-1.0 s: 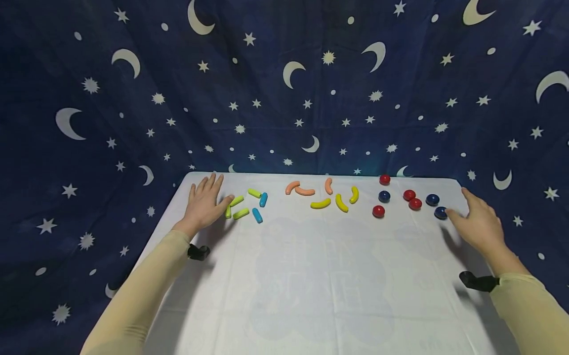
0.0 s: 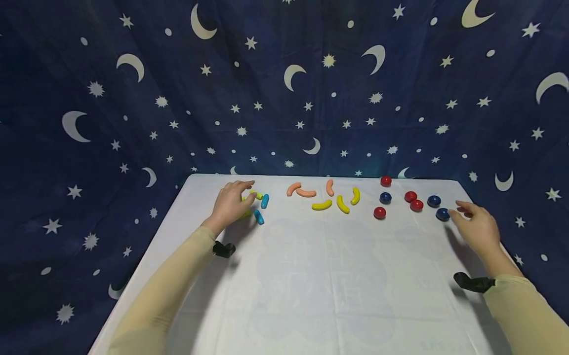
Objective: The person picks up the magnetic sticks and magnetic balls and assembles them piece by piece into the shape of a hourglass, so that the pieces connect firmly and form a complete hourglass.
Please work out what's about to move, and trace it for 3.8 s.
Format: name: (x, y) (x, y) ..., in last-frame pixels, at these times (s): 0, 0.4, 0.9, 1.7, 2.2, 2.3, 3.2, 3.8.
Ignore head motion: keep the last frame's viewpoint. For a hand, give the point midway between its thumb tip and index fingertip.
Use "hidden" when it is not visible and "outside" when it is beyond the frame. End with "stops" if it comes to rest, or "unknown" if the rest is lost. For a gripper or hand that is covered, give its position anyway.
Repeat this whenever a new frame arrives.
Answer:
pink curved magnetic stick: (293, 187) (293, 187) (293, 187) (294, 187) (294, 187) (295, 187) (289, 184) (301, 206)
left hand: (256, 188) (271, 188) (276, 188) (290, 188) (294, 189) (294, 190) (289, 187) (300, 209)
right hand: (460, 206) (461, 210) (454, 212) stops

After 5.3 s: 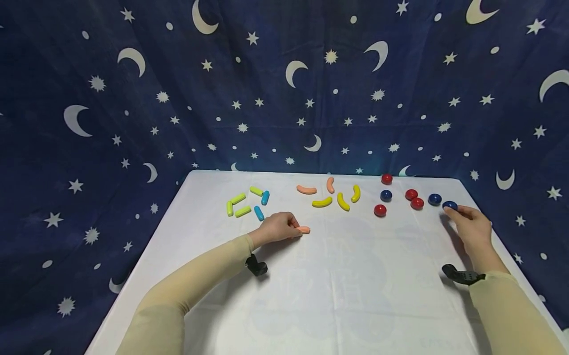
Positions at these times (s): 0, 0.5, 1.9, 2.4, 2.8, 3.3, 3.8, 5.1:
dark blue magnetic ball: (450, 206) (368, 210) (319, 230) (318, 230) (317, 229) (317, 230) stops
right hand: (457, 207) (373, 211) (322, 232) (321, 232) (320, 230) (318, 230) (318, 231) (346, 205)

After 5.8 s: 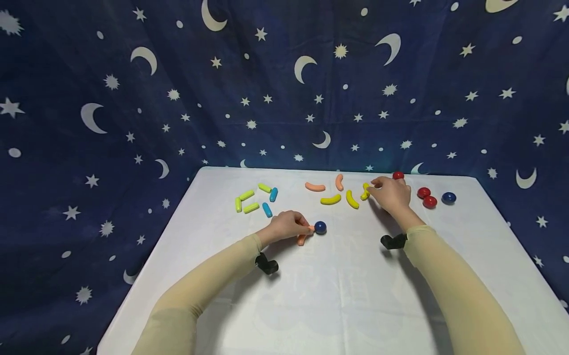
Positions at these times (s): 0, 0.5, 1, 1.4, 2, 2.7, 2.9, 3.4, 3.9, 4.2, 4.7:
pink curved magnetic stick: (303, 236) (303, 236) (303, 236) (303, 237) (303, 236) (303, 236) (303, 237) (303, 240) (300, 243) (302, 247) (309, 257)
dark blue magnetic ball: (320, 228) (320, 228) (319, 228) (319, 227) (319, 228) (320, 227) (320, 228) (319, 229) (314, 229) (313, 231) (309, 238)
yellow curved magnetic stick: (366, 191) (364, 191) (362, 192) (361, 190) (344, 213) (340, 232) (339, 232) (337, 233) (330, 231) (328, 229) (321, 227)
right hand: (374, 186) (371, 191) (368, 194) (368, 192) (346, 213) (340, 231) (339, 231) (337, 231) (330, 229) (333, 233) (323, 224)

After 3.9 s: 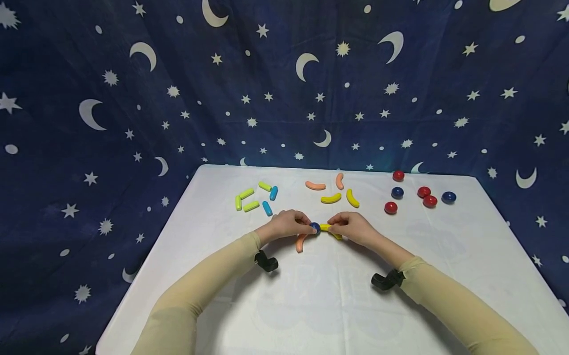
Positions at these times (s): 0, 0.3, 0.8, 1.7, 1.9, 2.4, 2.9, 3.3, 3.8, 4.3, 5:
pink curved magnetic stick: (300, 242) (302, 246) (310, 256) stops
dark blue magnetic ball: (315, 228) (314, 230) (309, 237) stops
yellow curved magnetic stick: (331, 230) (329, 228) (322, 226) stops
red magnetic ball: (390, 207) (390, 207) (390, 207) (390, 207) (390, 207) (390, 207) (391, 207) (391, 207) (370, 215) (345, 228) (334, 230)
right hand: (331, 228) (334, 232) (324, 223) (376, 200) (391, 199) (397, 204) (396, 206) (396, 208) (374, 217) (347, 229) (337, 232)

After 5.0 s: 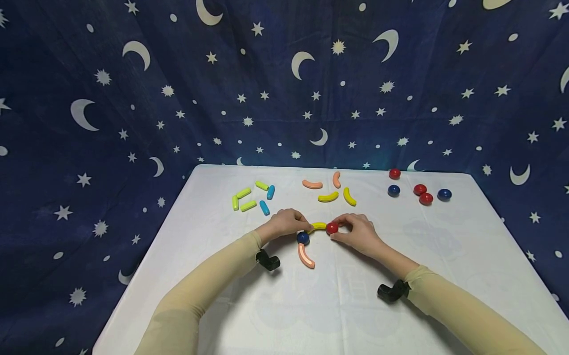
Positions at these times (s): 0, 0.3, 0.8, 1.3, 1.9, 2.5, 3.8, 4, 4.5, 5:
pink curved magnetic stick: (305, 257) (305, 258) (319, 267) stops
dark blue magnetic ball: (303, 238) (302, 239) (306, 250) stops
yellow curved magnetic stick: (316, 226) (315, 227) (309, 235) stops
red magnetic ball: (332, 229) (332, 229) (324, 226) stops
yellow curved magnetic stick: (349, 198) (349, 198) (349, 198) (349, 198) (349, 198) (349, 198) (353, 212) (354, 210) (363, 206) (365, 204)
right hand: (335, 230) (334, 231) (325, 227) (324, 227) (344, 208) (355, 197) (356, 213) (359, 209) (370, 206) (369, 205)

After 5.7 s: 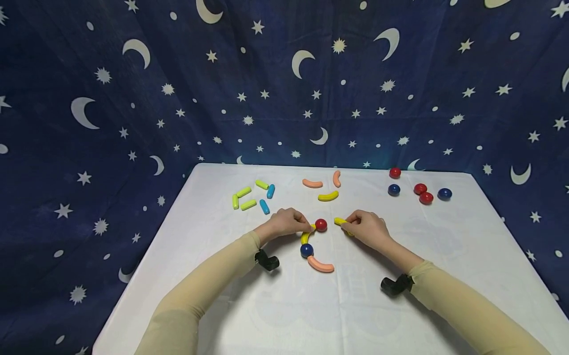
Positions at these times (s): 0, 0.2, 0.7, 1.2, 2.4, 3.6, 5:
dark blue magnetic ball: (307, 250) (307, 250) (307, 251) (308, 254) (309, 265) stops
yellow curved magnetic stick: (307, 235) (307, 235) (306, 235) (305, 237) (297, 251) stops
red magnetic ball: (321, 225) (321, 225) (320, 225) (318, 226) (302, 236) stops
yellow curved magnetic stick: (344, 225) (340, 227) (336, 227) (334, 226) (316, 227) stops
dark blue magnetic ball: (394, 189) (394, 189) (394, 189) (394, 189) (394, 189) (394, 189) (362, 207)
right hand: (348, 226) (344, 228) (339, 229) (337, 228) (321, 228) (400, 186) (365, 208)

